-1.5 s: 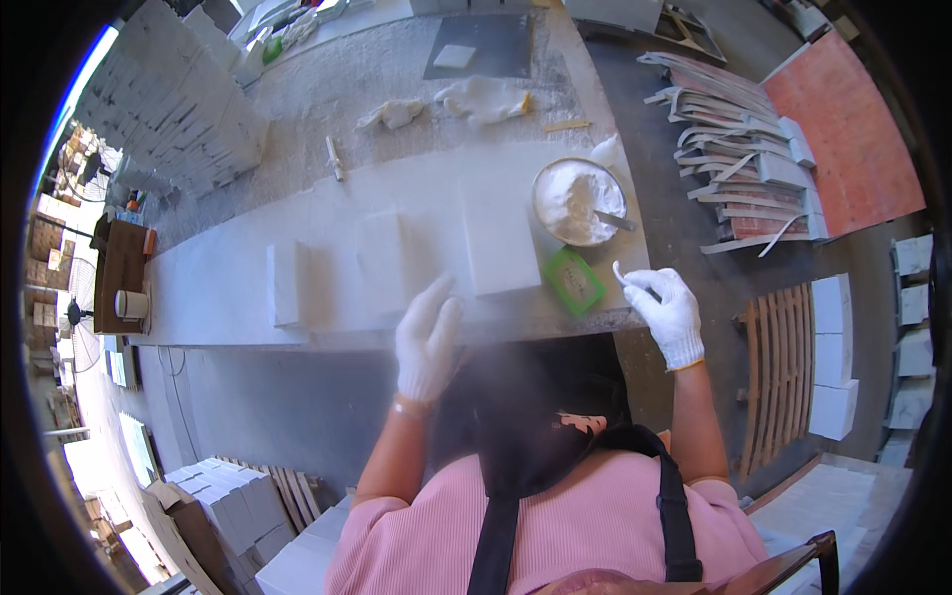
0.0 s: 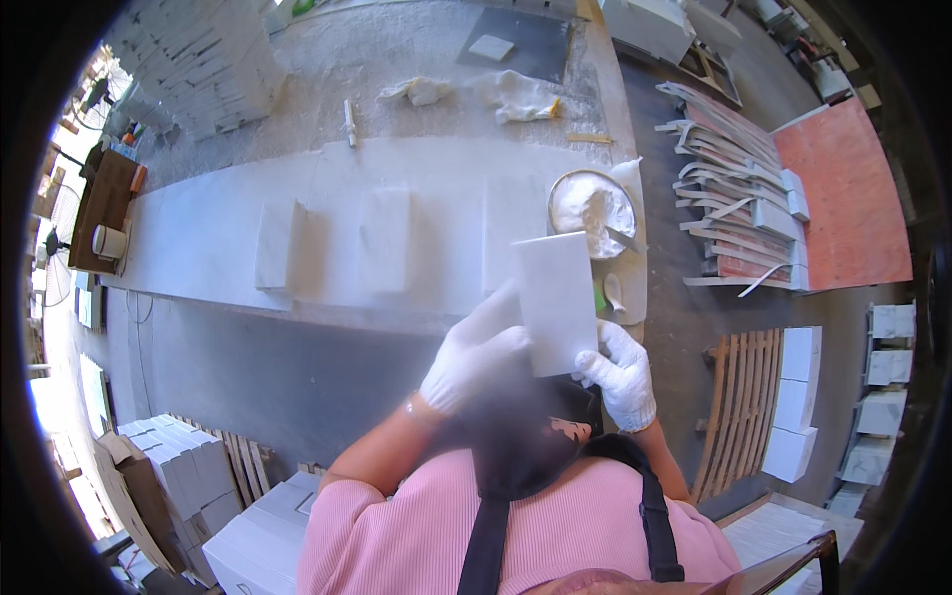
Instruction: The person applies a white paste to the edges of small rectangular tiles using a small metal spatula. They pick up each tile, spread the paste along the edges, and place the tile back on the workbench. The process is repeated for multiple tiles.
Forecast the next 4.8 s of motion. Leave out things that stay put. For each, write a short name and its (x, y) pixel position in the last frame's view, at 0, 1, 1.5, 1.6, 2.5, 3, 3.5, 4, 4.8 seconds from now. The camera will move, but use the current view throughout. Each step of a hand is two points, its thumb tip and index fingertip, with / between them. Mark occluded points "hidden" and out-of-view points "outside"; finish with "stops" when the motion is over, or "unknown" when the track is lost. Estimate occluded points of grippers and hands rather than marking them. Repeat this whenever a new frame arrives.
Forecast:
white marble tile: (556, 302) (371, 231) (387, 231) stops
white marble tile: (509, 226) (509, 226) (509, 226) (509, 226) (509, 226) (509, 226) (520, 275) (521, 274) (542, 304)
left hand: (521, 329)/(518, 290) (358, 227)/(358, 205) (423, 233)/(409, 195) (470, 245)/(465, 197) (479, 330)/(478, 291) (475, 312)/(471, 273) (463, 324)/(474, 299) (466, 325)/(478, 297) (511, 345)/(514, 325)
right hand: (579, 353)/(572, 331) (567, 278)/(565, 259) (555, 282)/(562, 254) (550, 282)/(555, 252) (567, 292)/(564, 265) (559, 305)/(550, 273) (565, 316)/(574, 279) (529, 340)/(560, 272) (557, 347)/(564, 320)

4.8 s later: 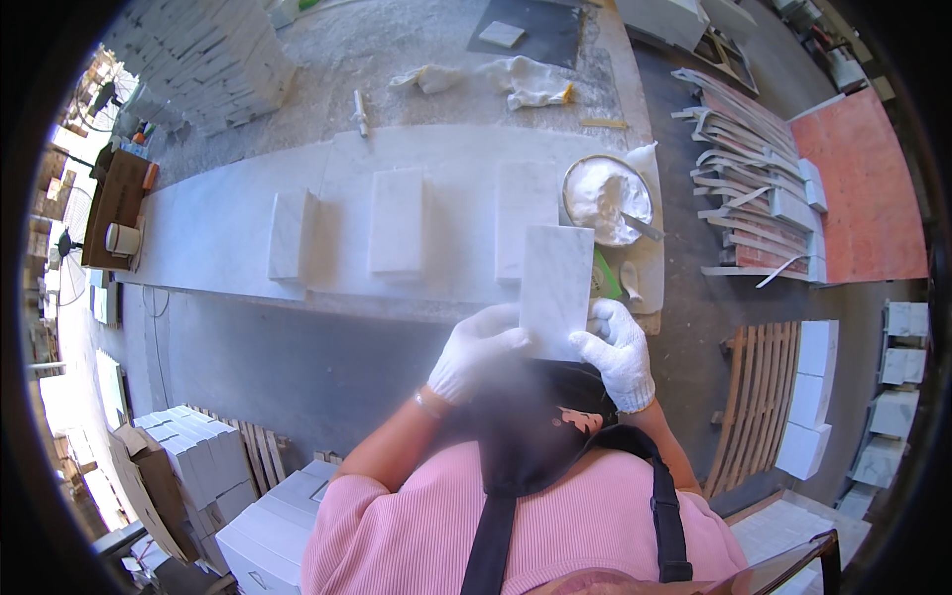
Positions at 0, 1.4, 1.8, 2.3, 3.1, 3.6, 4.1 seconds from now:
white marble tile: (556, 292) (573, 323) (573, 314) (573, 329) (565, 340) (580, 328) (535, 261)
left hand: (525, 333)/(528, 313) (554, 329)/(560, 311) (546, 340)/(549, 310) (541, 346)/(549, 314) (544, 329)/(550, 315) (551, 332)/(552, 309) (534, 234)/(539, 227)
right hand: (572, 336)/(579, 308) (582, 370)/(583, 345) (578, 348)/(578, 324) (588, 335)/(585, 309) (587, 360)/(584, 341) (591, 343)/(587, 326) (585, 309)/(608, 267)

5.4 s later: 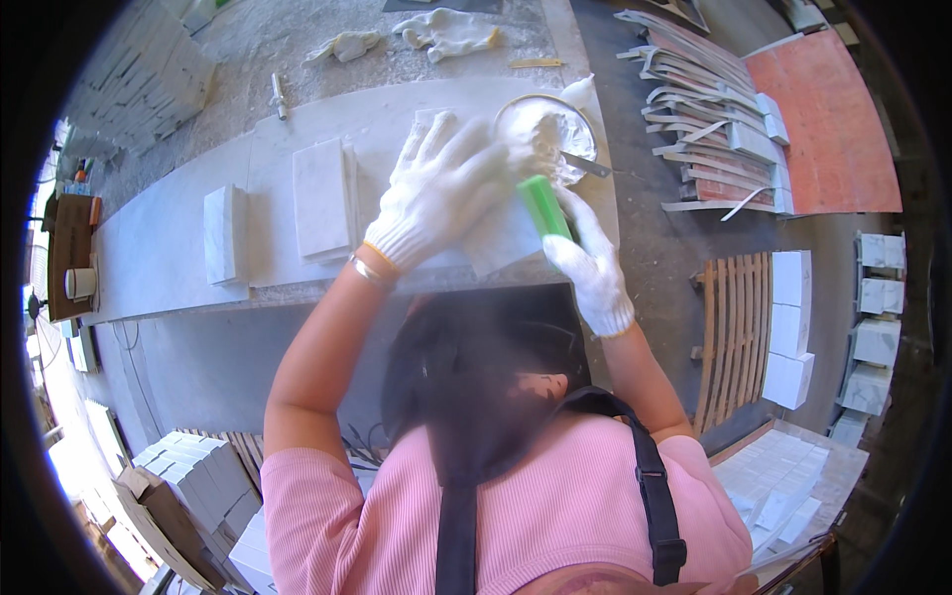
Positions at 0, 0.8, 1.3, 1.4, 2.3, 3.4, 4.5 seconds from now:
white marble tile: (494, 226) (493, 224) (494, 224) (492, 224) (479, 205) (371, 195) (321, 201)
green sanding block: (544, 211) (539, 202) (550, 218) (550, 231) (542, 220) (526, 232) (524, 225)
left hand: (493, 191)/(497, 145) (492, 190)/(497, 145) (491, 190)/(494, 145) (490, 190)/(492, 146) (453, 281)/(460, 210) (359, 238)/(370, 247) (479, 188)/(481, 145)
right hand: (553, 242)/(550, 191) (545, 234)/(545, 183) (552, 245)/(550, 193) (557, 257)/(557, 202) (541, 237)/(556, 205) (554, 249)/(544, 246) (532, 253)/(530, 224)

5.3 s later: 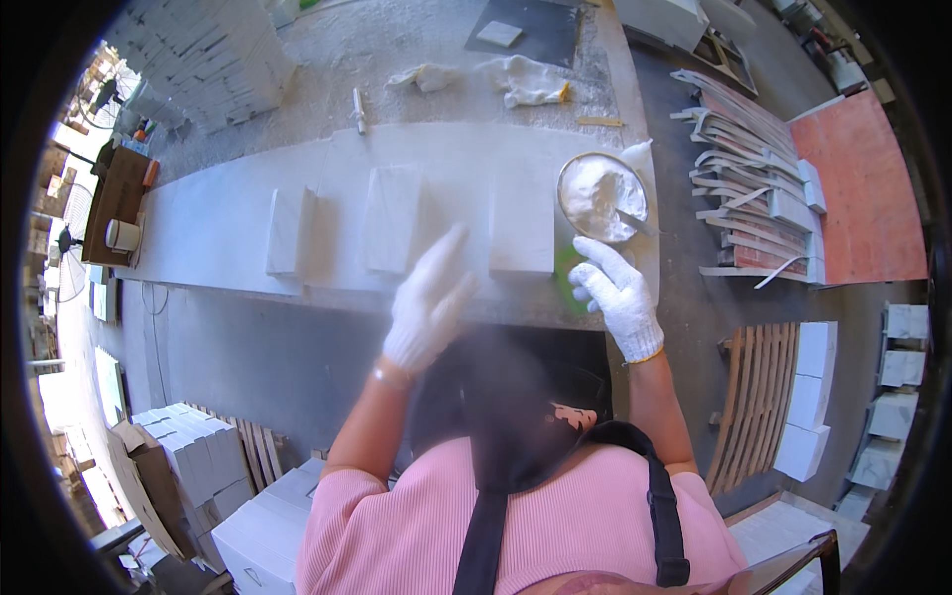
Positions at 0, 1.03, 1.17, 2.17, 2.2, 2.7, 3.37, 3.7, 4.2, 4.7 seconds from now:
white marble tile: (522, 217) (505, 252) (514, 245) stops
small metal spatula: (637, 223) hidden hidden (626, 225) (627, 226) (619, 223) (539, 212) (543, 202) (528, 202) (535, 222)
left hand: (474, 286)/(462, 229) (518, 278)/(496, 228) (539, 266)/(522, 218) (515, 280)/(483, 227) (514, 280)/(482, 228) (509, 281)/(479, 230) (515, 277)/(482, 227) stops
right hand: (583, 270)/(579, 243) (646, 227)/(646, 207) (647, 218)/(645, 197) (646, 236)/(643, 221) (645, 236)/(642, 222) (635, 231)/(631, 220) (563, 225)/(555, 210) (567, 221)/(561, 199) (551, 225)/(537, 199) (560, 247)/(556, 226)

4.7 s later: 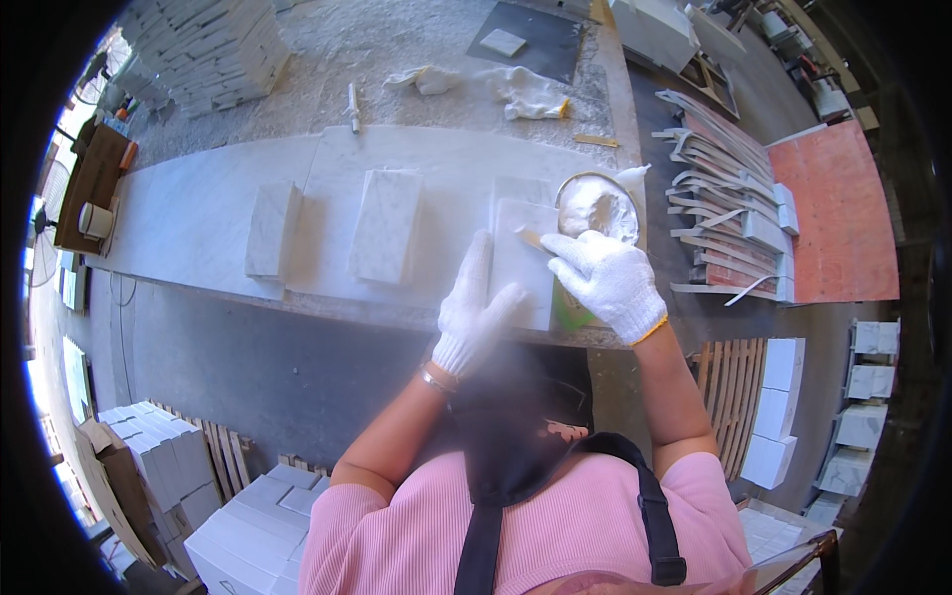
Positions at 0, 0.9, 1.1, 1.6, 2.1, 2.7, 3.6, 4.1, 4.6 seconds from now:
small metal spatula: (534, 239) (531, 233) (533, 238) (611, 230) (616, 241) (616, 241) hidden hidden hidden
small white glue bottle: (632, 177) (632, 177) (632, 177) (632, 177) (637, 175) (652, 180) (552, 233) stops
left hand: (512, 292)/(476, 238) (512, 290)/(478, 238) (511, 289)/(478, 238) (508, 300)/(475, 239) (526, 334)/(499, 267) (527, 333)/(500, 272) (531, 329)/(518, 271) stops
right hand: (558, 266)/(554, 244) (554, 261)/(543, 236) (557, 264)/(547, 237) (617, 240)/(617, 228) (626, 183)/(639, 166) (640, 187)/(636, 169) (567, 247)/(559, 230) stops

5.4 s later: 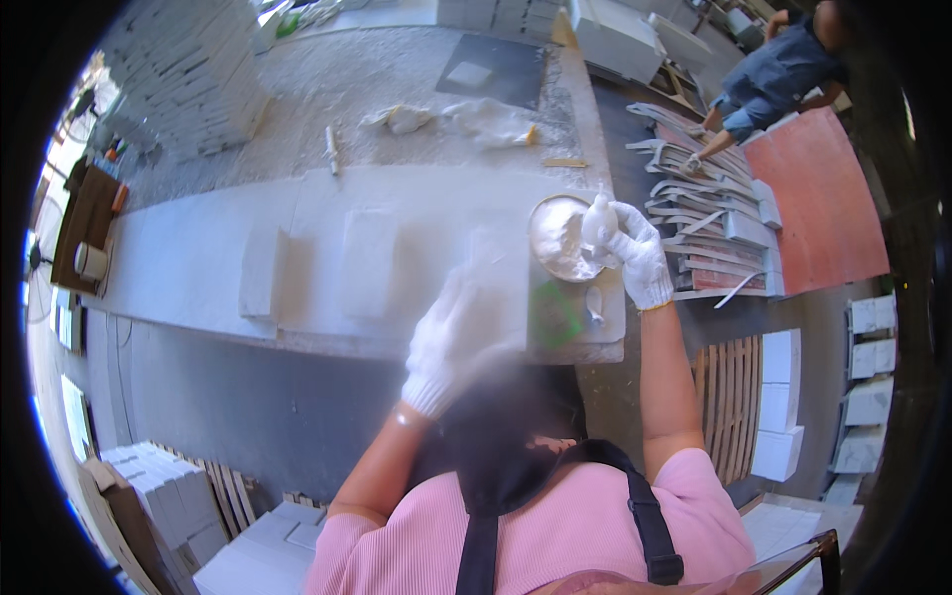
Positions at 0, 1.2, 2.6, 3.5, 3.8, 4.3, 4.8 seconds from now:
white marble tile: (497, 293) (478, 284) (526, 286) (549, 274) (553, 268) (550, 251) (508, 289)
small metal spatula: hidden hidden (598, 254) (587, 238) (604, 244) (603, 255) (565, 258)
small white glue bottle: (599, 223) (625, 255) (608, 204) stops
left hand: (503, 345)/(473, 282) (459, 321)/(467, 328) (510, 321)/(508, 326) (545, 301)/(536, 311) (547, 298)/(531, 305) (544, 286)/(517, 294) (490, 322)/(497, 328)
right hand: (596, 229)/(596, 208) (615, 250)/(613, 239) (609, 259)/(608, 252) (607, 249)/(601, 236) (618, 254)/(619, 236) (617, 275)/(625, 256) (581, 279)/(581, 273)

